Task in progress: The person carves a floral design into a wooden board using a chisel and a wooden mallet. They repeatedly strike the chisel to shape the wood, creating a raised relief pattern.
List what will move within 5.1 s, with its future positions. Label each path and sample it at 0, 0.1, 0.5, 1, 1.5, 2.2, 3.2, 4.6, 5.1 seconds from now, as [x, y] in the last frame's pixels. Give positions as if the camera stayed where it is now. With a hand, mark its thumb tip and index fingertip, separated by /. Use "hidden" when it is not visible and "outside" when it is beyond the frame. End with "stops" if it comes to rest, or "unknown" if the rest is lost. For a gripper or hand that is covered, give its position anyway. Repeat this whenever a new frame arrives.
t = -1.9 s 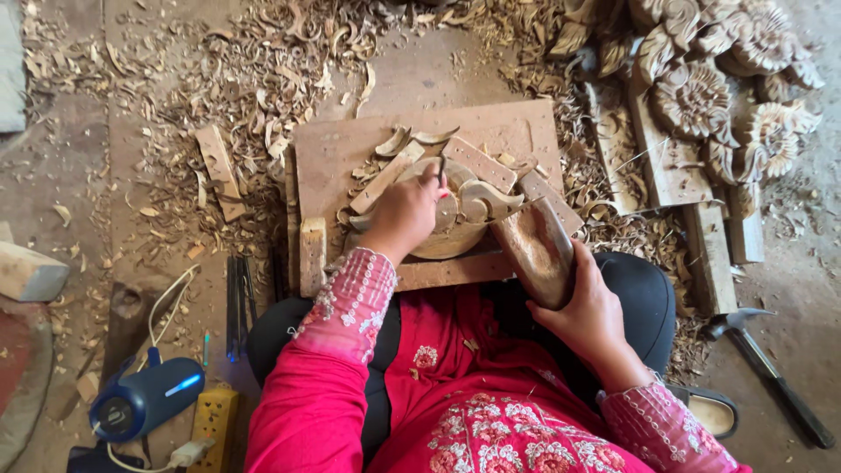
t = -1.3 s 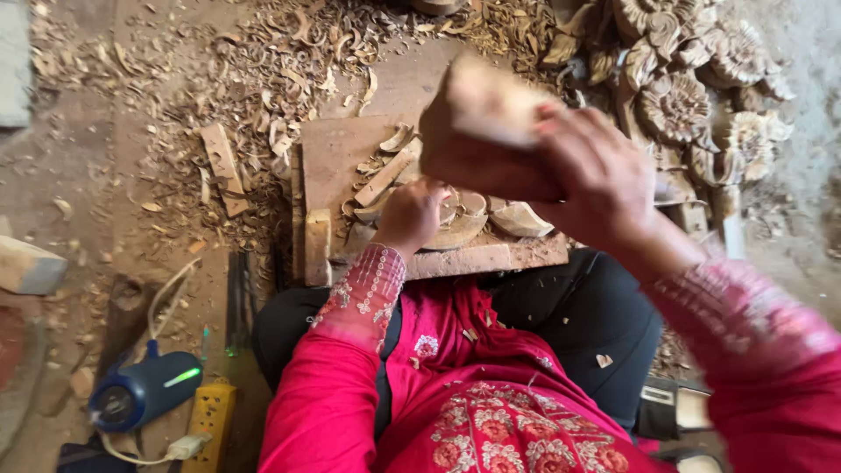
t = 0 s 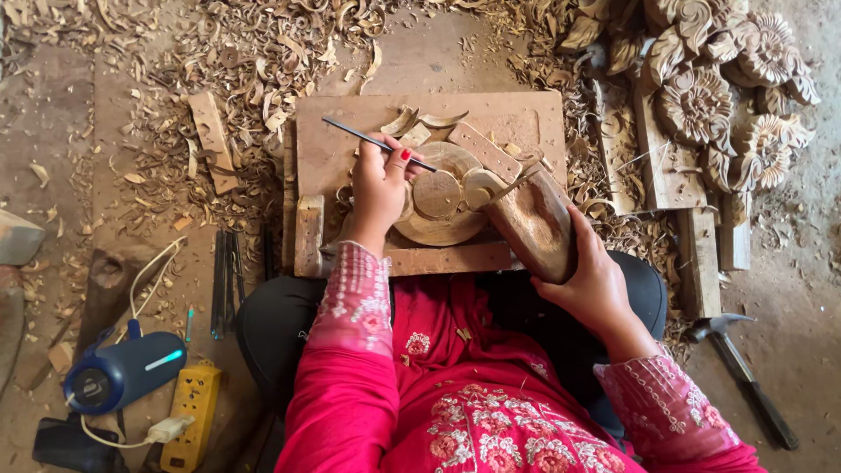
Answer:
wooden block mallet: [535, 225] [534, 225] [533, 225] [535, 223] [604, 162] [536, 169] [541, 229] [523, 139] [573, 179]
thin metal chisel: [380, 145] [407, 149] [431, 157] [431, 164] [441, 167] [444, 180] [408, 155] [432, 186] [433, 157]
left hand: [417, 151]/[414, 151] [429, 159]/[423, 157] [440, 172]/[436, 167] [442, 175]/[436, 170] [440, 179]/[443, 176] [448, 186]/[447, 175] [431, 171]/[423, 169] [437, 186]/[430, 190] [439, 176]/[433, 172]
right hand: [535, 282]/[576, 206] [534, 282]/[574, 206] [532, 282]/[574, 205] [536, 282]/[576, 206] [564, 242]/[642, 165] [542, 230]/[585, 147] [543, 285]/[583, 213] [543, 193]/[576, 119] [570, 240]/[627, 166]

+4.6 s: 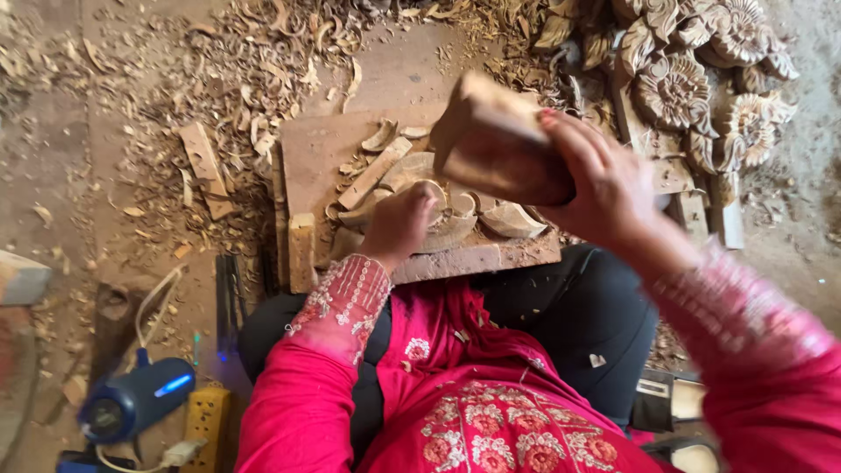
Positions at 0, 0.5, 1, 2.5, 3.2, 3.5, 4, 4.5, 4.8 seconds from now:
wooden block mallet: [503, 142] [558, 177] [593, 133] [529, 215] [528, 210] [695, 104] [516, 153] [520, 215] [522, 212]
thin metal chisel: [426, 194] [423, 166] [449, 165] [371, 190] [417, 203] [433, 181] [434, 181] [380, 165] [393, 177]
left hand: [430, 194]/[424, 198] [430, 184]/[424, 181] [439, 188]/[434, 174] [392, 190]/[389, 191] [421, 199]/[423, 190] [428, 192]/[428, 181] [427, 200]/[422, 185] [391, 168]/[390, 164] [407, 178]/[405, 176]
right hand: [529, 192]/[549, 118] [561, 236]/[608, 159] [574, 205]/[645, 132] [539, 271]/[566, 198] [542, 259]/[571, 188] [592, 160]/[763, 89] [536, 210]/[566, 147] [532, 271]/[556, 198] [534, 269]/[559, 197]

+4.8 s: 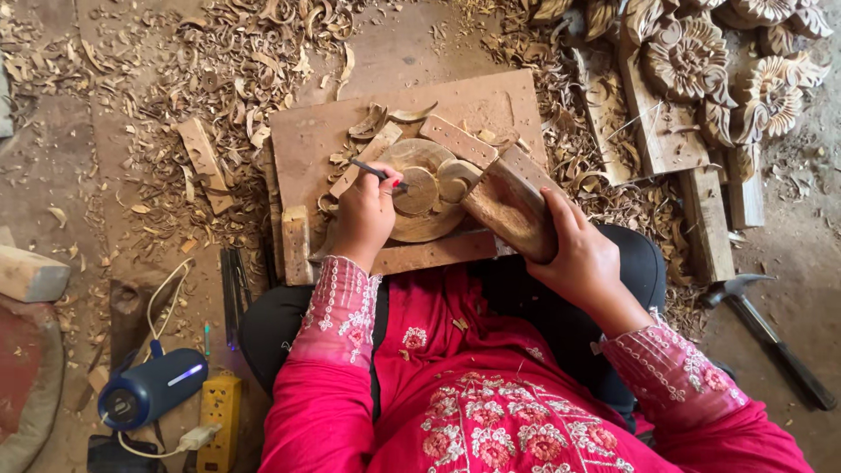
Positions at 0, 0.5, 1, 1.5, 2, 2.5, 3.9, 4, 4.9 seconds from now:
wooden block mallet: [513, 204] [514, 203] [523, 189] [487, 131] [508, 213] [518, 217] [554, 197] stops
thin metal chisel: [378, 173] [392, 173] [412, 170] [416, 183] [406, 238] [166, 235] [264, 260] [262, 258] hidden
left hand: [393, 174]/[390, 172] [405, 179]/[401, 179] [414, 177]/[412, 168] [411, 187]/[412, 183] [409, 236]/[411, 231] [213, 234]/[214, 229] [277, 277]/[278, 281] [301, 277]/[285, 285] [274, 303]/[262, 303]
right hand: [526, 262]/[549, 188] [530, 264]/[550, 187] [532, 248]/[567, 166] [504, 202]/[553, 109] [518, 272]/[545, 189] [529, 271]/[559, 190] [556, 252]/[593, 166] stops

